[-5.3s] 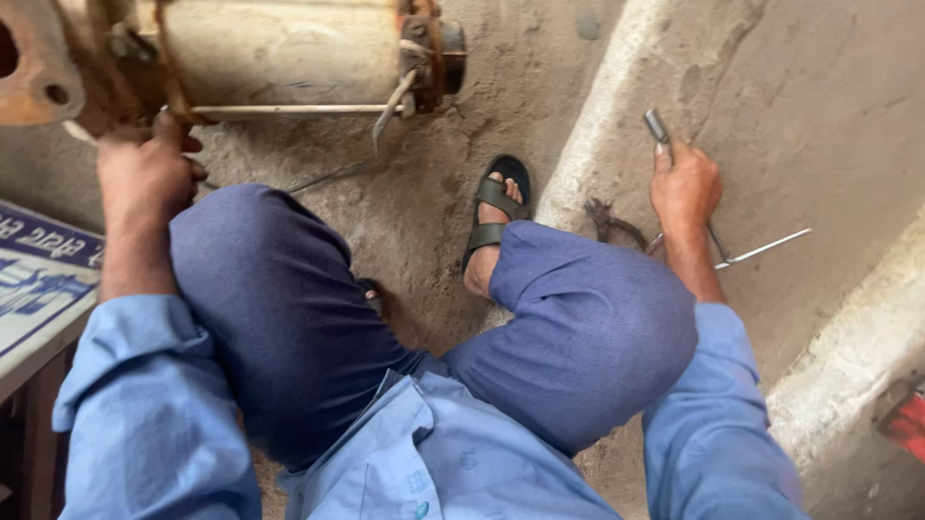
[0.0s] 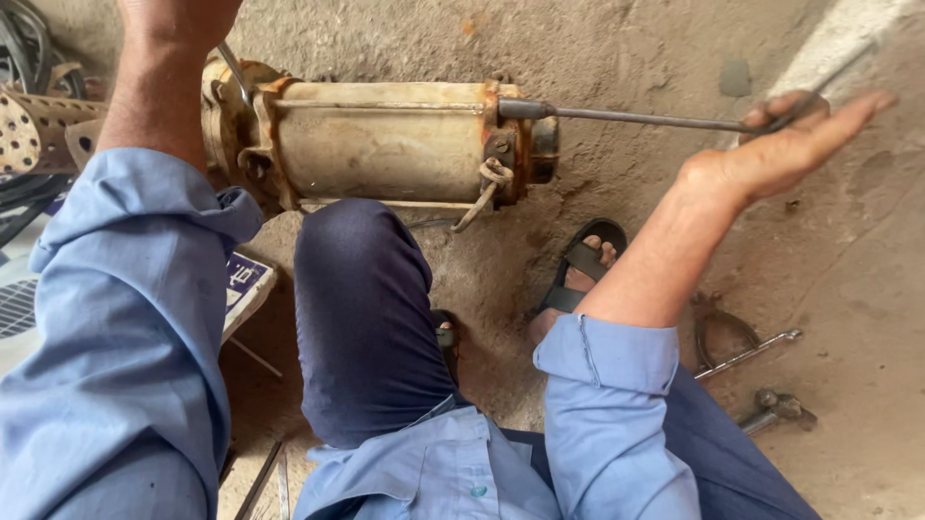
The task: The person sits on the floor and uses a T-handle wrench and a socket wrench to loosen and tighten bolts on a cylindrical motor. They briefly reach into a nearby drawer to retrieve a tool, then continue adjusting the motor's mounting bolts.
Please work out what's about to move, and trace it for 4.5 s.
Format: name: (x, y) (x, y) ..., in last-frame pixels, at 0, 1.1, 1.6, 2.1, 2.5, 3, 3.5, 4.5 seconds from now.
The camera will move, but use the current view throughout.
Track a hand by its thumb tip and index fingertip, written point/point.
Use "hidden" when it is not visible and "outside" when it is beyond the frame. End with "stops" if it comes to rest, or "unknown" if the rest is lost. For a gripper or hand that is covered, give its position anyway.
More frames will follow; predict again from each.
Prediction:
T-handle socket wrench: (650, 118) (690, 58) (682, 58) (667, 82) (655, 75) (652, 74) (646, 78) (635, 94)
small steel spanner: (228, 61) hidden hidden hidden (253, 31) (251, 37) (254, 27) (258, 34)
right hand: (881, 117)/(873, 90) (706, 62)/(733, 42) (704, 43)/(712, 59) (663, 96)/(679, 89) (644, 84)/(665, 61) (639, 58)/(665, 54) (635, 84)/(650, 85) (602, 106)/(609, 86)

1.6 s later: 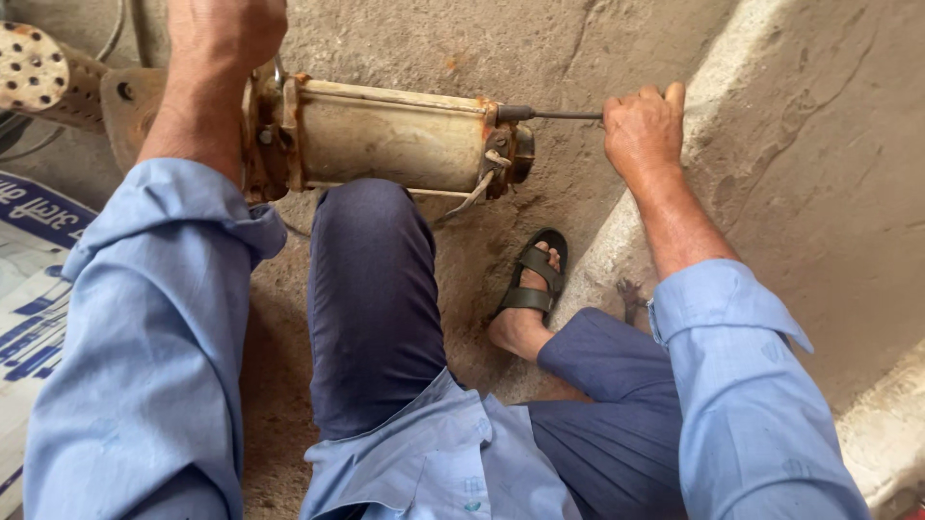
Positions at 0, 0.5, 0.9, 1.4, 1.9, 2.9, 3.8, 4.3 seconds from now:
T-handle socket wrench: (596, 116) (585, 132) (577, 127) (575, 126) (570, 129) (564, 139) (566, 146) (708, 216)
right hand: (610, 106)/(615, 118) (584, 142)/(593, 139) (570, 133)/(583, 118) (565, 114)/(583, 112) (563, 133)/(574, 134) (541, 146)/(545, 132) (534, 146)/(535, 136) (679, 198)/(678, 194)

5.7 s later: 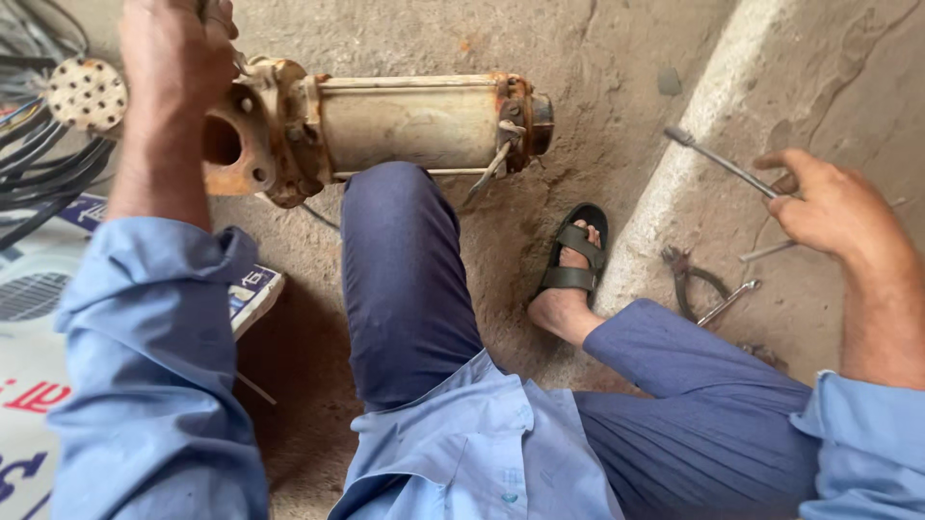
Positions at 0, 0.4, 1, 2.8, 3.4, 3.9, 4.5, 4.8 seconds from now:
T-handle socket wrench: (749, 176) (684, 79) (629, 39) (613, 133) (610, 133) (593, 130) (586, 131) (594, 125)
small steel spanner: (231, 58) (227, 116) (220, 214) (321, 117) (312, 112) (304, 108) stops
rusty cylindrical pump motor: (373, 127) (371, 121) (372, 163) (385, 168) stops
left hand: outside/(215, 12) outside (210, 184)/(186, 171) (318, 50)/(318, 57) unknown
right hand: (771, 203)/(766, 160) (743, 115)/(726, 66) (684, 4)/(691, 11) (661, 98)/(670, 113) (661, 96)/(673, 112) (701, 82)/(672, 112) (727, 115)/(673, 112) (712, 84)/(686, 108)

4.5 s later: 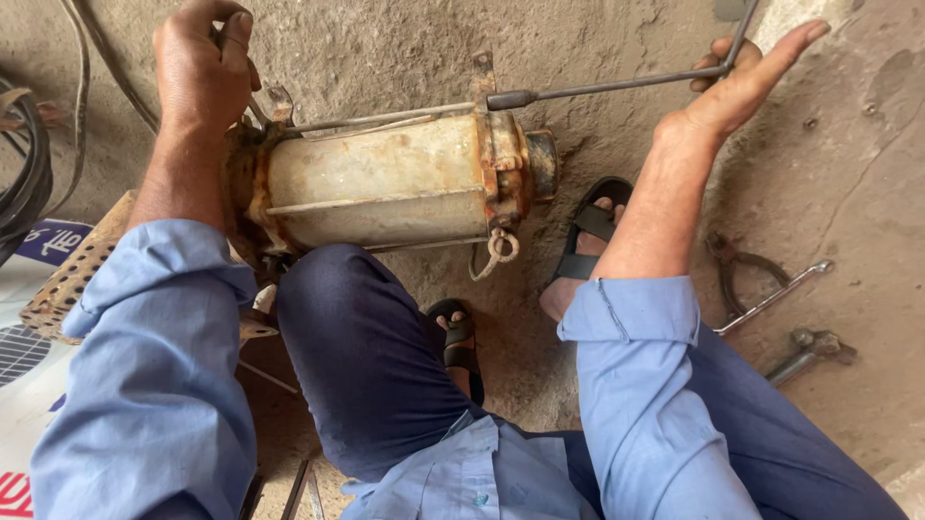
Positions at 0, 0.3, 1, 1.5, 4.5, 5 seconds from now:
T-handle socket wrench: (614, 85) (623, 81) (623, 80) (645, 82) (641, 67) (629, 81)
small steel spanner: (249, 98) (252, 107) (268, 98) (280, 96) stops
left hand: (241, 18)/(247, 15) (244, 19)/(246, 13) (266, 18)/(264, 27) (267, 24)/(265, 32) (276, 36)/(284, 53) (274, 29)/(280, 51)
right hand: (812, 53)/(733, 49) (794, 12)/(752, 50) (687, 87)/outside (761, 31)/(733, 27) (593, 77)/(601, 68) (573, 97)/(579, 84)

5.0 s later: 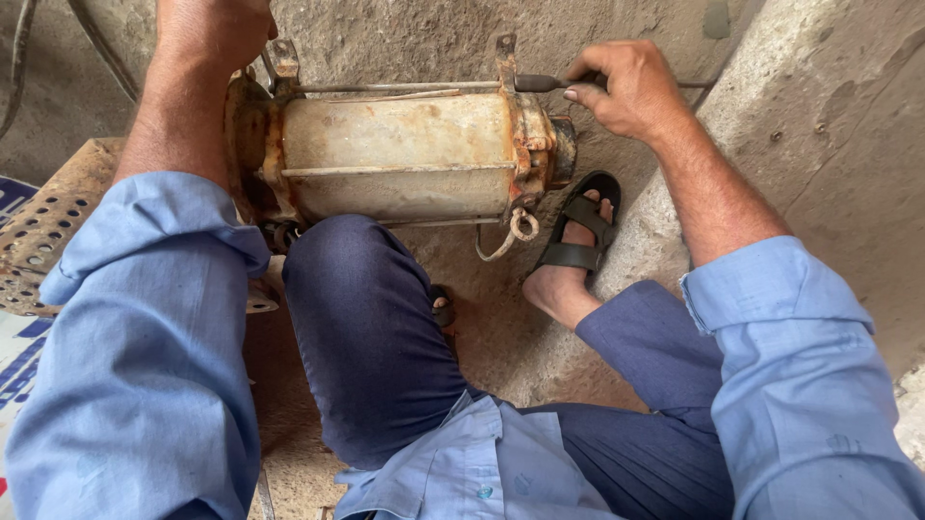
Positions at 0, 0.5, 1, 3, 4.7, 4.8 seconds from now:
T-handle socket wrench: (622, 82) (612, 94) (717, 98) (826, 223) hidden hidden
small steel spanner: (266, 61) (262, 57) (258, 53) outside (105, 437) (110, 424)
rusty cylindrical pump motor: (369, 153) (369, 153) (369, 153) (369, 153) hidden outside
right hand: (568, 92)/(574, 81) (561, 98)/(561, 80) (659, 99)/(661, 80) (818, 241)/(827, 229) unknown

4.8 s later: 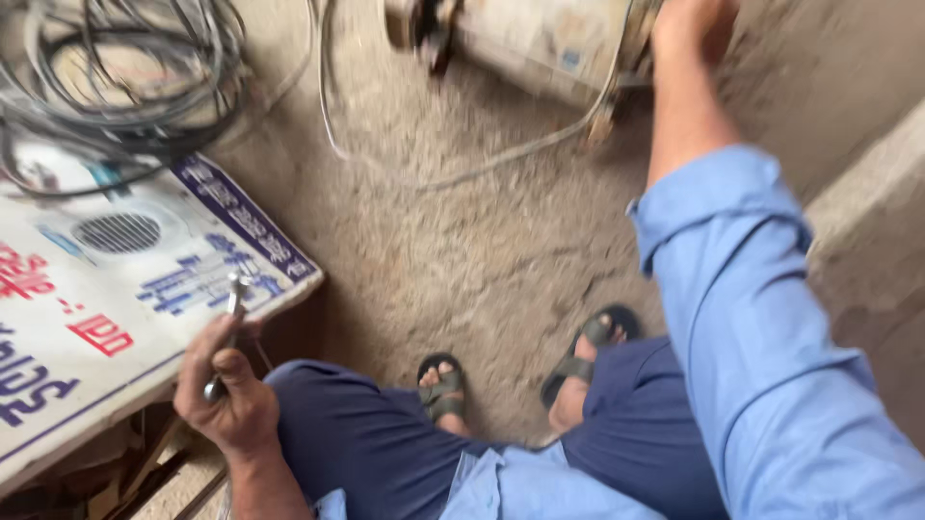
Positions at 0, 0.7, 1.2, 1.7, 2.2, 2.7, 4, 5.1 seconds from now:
T-handle socket wrench: hidden outside (681, 29) (717, 136) (740, 159) (731, 168) (710, 160) (698, 155)
small steel spanner: (227, 332) (292, 97) (401, 59) (424, 53) (426, 43) (425, 41) (423, 40) hidden
rusty cylindrical pump motor: (513, 40) (512, 13) (517, 36) stops
left hand: (231, 351)/(234, 318) (301, 100)/(300, 80) (409, 57)/(406, 51) (426, 61)/(425, 51) (423, 48)/(425, 37) (421, 42)/(426, 40) (415, 40)/(419, 46) (421, 25)/(427, 25)
right hand: outside outside (683, 37)/(715, 4) (734, 179)/(752, 144) (818, 168)/(799, 185) (862, 170)/(812, 190) (874, 165)/(815, 175) (708, 164)/(724, 161)

